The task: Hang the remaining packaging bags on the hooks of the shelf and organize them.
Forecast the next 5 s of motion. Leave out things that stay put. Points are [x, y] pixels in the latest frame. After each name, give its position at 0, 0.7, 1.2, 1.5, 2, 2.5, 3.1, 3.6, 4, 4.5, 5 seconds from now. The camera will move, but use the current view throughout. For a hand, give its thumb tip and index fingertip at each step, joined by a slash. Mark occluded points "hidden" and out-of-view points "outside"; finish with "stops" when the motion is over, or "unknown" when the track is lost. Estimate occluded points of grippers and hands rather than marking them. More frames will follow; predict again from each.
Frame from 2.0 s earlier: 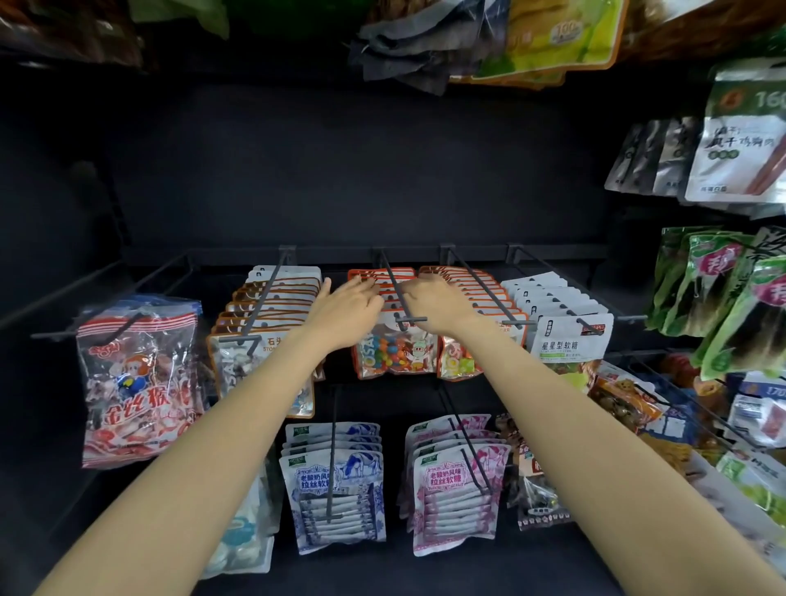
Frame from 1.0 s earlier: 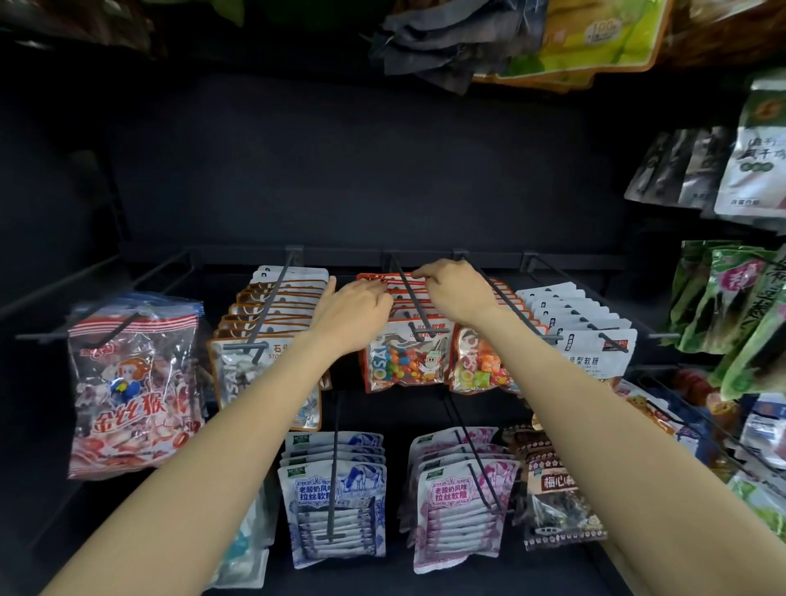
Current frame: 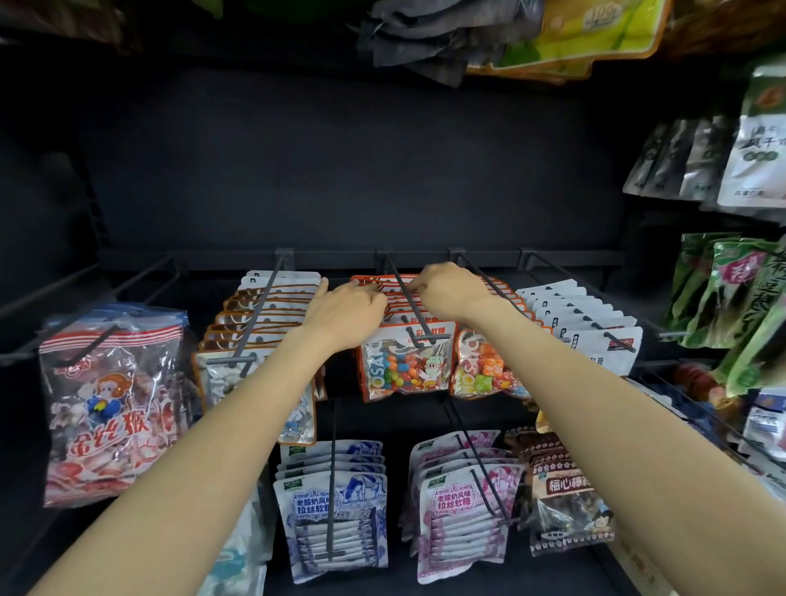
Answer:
left hand: [377, 294]/[381, 292] [377, 293]/[382, 296] [371, 286]/[374, 286] [368, 292]/[367, 297] [378, 286]/[374, 282] [373, 272]/[373, 286] [380, 268]/[378, 298] [383, 269]/[384, 290] [386, 271]/[385, 298] [380, 281]/[379, 270] [379, 297]/[374, 280]
right hand: [426, 286]/[404, 288] [418, 284]/[400, 290] [412, 287]/[404, 291] [411, 281]/[399, 281] [410, 279]/[403, 282] [406, 280]/[403, 282] [403, 281]/[399, 281] [402, 290]/[399, 289] [406, 290]/[401, 289] [411, 283]/[416, 277] [409, 291]/[413, 272]

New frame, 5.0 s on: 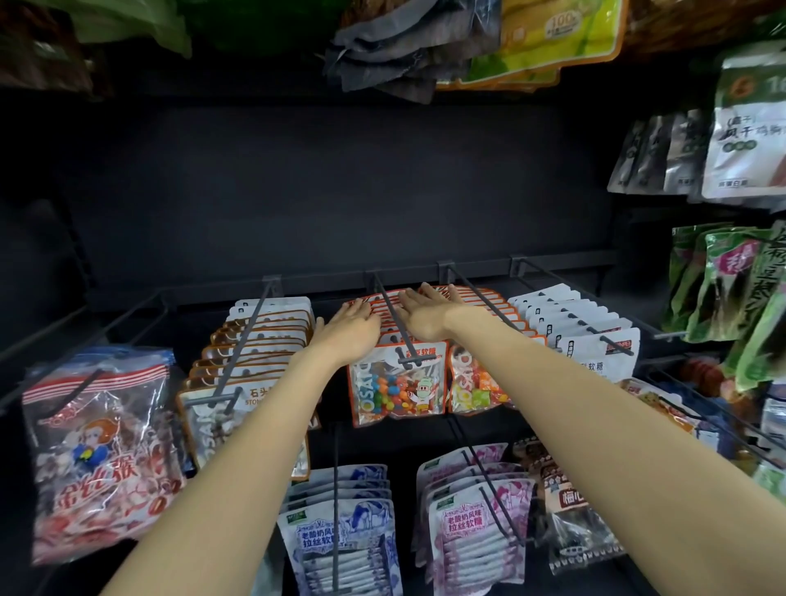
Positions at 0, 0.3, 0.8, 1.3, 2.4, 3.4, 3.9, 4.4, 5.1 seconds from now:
row of brown-edged stone candy bags: [243, 399] [243, 399] [243, 399] [243, 399] [243, 399] [243, 399] [243, 399] [243, 399] [255, 413]
left hand: [368, 318]/[363, 300] [368, 318]/[364, 307] [368, 302]/[364, 291] [369, 308]/[367, 297] [393, 354]/[392, 322] [392, 351]/[397, 313] [392, 353]/[394, 309] [120, 292]/[162, 268] [201, 421]/[208, 364]
right hand: [398, 309]/[402, 290] [398, 300]/[398, 282] [381, 295]/[382, 295] [390, 305]/[383, 292] [428, 358]/[415, 338] [411, 357]/[406, 332] [417, 353]/[407, 323] [440, 272]/[409, 243] [276, 408]/[256, 380]

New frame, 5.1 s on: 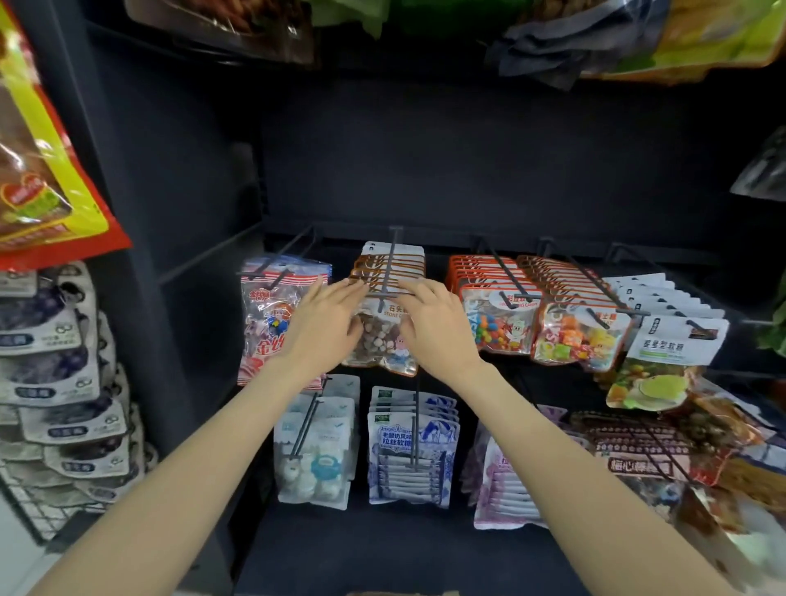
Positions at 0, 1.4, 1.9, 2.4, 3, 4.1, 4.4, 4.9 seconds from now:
left hand: [358, 314]/[366, 277] [364, 275]/[380, 266] [365, 276]/[379, 269] [368, 278]/[384, 273] [374, 280]/[382, 266] [372, 273]/[380, 263] [372, 266]/[381, 256] [364, 259]/[388, 259]
right hand: [409, 317]/[395, 295] [403, 281]/[395, 283] [401, 277]/[391, 278] [398, 277]/[389, 284] [406, 269]/[393, 274] [405, 266]/[399, 269] [408, 264]/[401, 278] [412, 268]/[395, 261]

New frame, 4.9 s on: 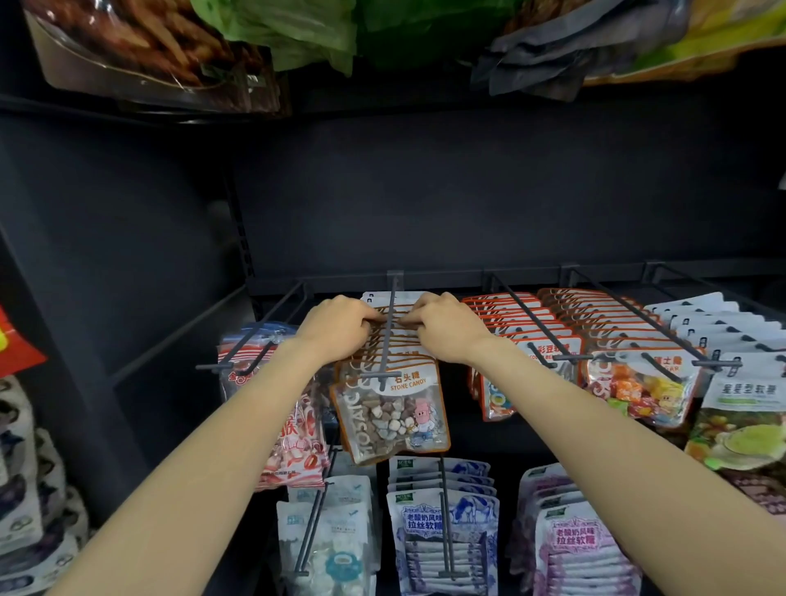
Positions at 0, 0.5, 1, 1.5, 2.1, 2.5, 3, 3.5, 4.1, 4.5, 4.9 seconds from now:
left hand: [360, 318]/[388, 313] [363, 318]/[388, 312] [364, 311]/[386, 304] [383, 300]/[381, 305] [379, 299]/[379, 300] [382, 290]/[379, 288] [380, 295]/[376, 289] [370, 268]/[382, 263] [362, 351]/[365, 332] [362, 361]/[365, 332] [374, 377]/[360, 334]
right hand: [418, 323]/[397, 315] [400, 306]/[399, 306] [401, 293]/[399, 297] [398, 306]/[406, 302] [412, 289]/[414, 288] [400, 293]/[402, 286] [399, 303]/[410, 288] [415, 291]/[415, 265] [403, 360]/[414, 333] [409, 355]/[416, 346] [424, 371]/[428, 334]

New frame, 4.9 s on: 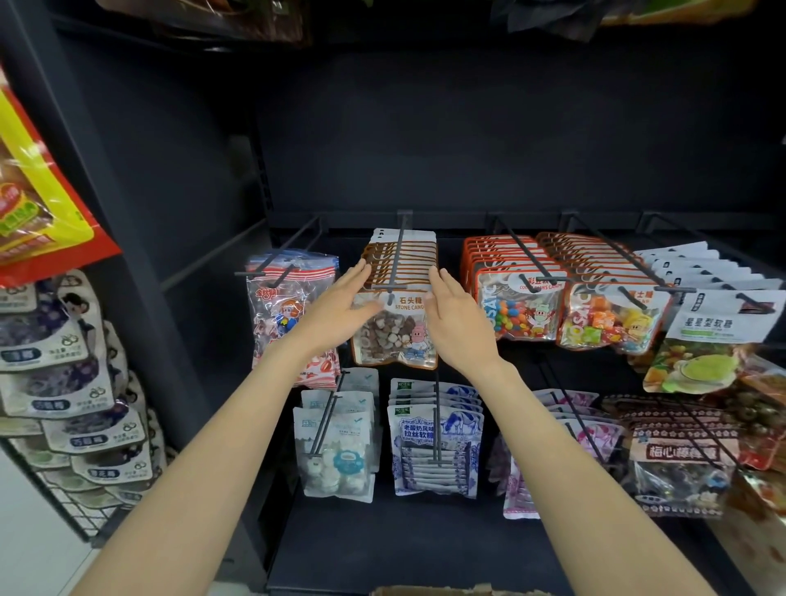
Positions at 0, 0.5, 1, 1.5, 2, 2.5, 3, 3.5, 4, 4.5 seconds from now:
bunch of striped monkey candy bags: [291, 317] [291, 317] [291, 317] [291, 317] [289, 328] [298, 322] [306, 325] [293, 321] [298, 324] [294, 319]
left hand: [383, 295]/[372, 260] [381, 295]/[375, 256] [351, 277]/[359, 248] [230, 295]/[231, 269] [267, 278]/[268, 259] [284, 267]/[283, 252] [279, 274]/[283, 261] [274, 241]/[278, 231] [288, 255]/[295, 250] [287, 251]/[294, 250]
right hand: [426, 292]/[432, 263] [420, 295]/[437, 264] [432, 281]/[432, 250] [306, 292]/[295, 250] [312, 272]/[305, 250] [301, 246]/[314, 246] [309, 245]/[321, 239] [305, 236]/[314, 235] [309, 241]/[317, 231] [299, 256]/[308, 256]

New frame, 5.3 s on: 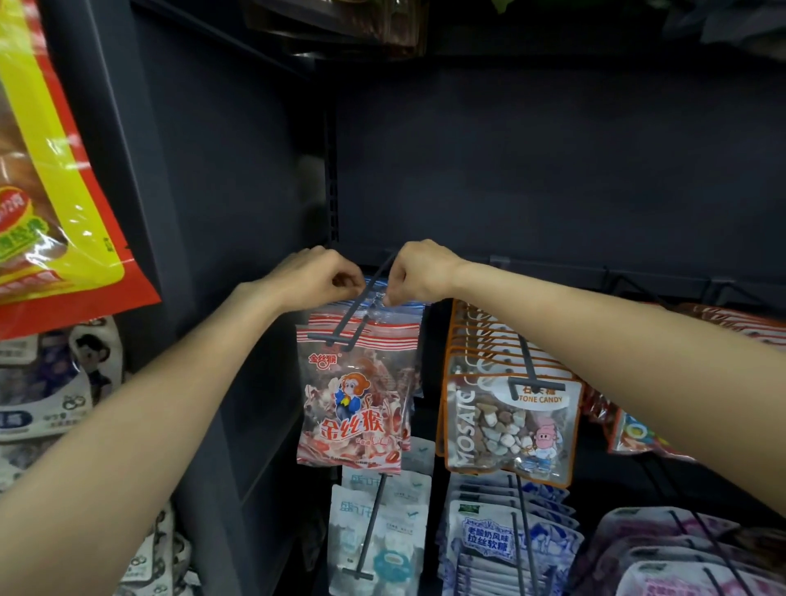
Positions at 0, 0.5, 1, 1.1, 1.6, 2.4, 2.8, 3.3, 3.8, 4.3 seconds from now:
left hand: [360, 291]/[366, 290] [347, 306]/[356, 301] [354, 292]/[361, 290] [356, 294]/[361, 288] [344, 279]/[352, 273] [334, 283]/[342, 280] [333, 283]/[337, 273] [313, 523]/[320, 490] [339, 507]/[339, 474] [370, 526]/[370, 503]
right hand: [382, 301]/[390, 296] [399, 306]/[397, 318] [397, 310]/[382, 308] [391, 318]/[380, 314] [399, 281]/[404, 279] [376, 304]/[397, 281] [379, 302]/[402, 277] [473, 585]/[449, 548] [417, 549]/[404, 506] [401, 486]/[387, 467]

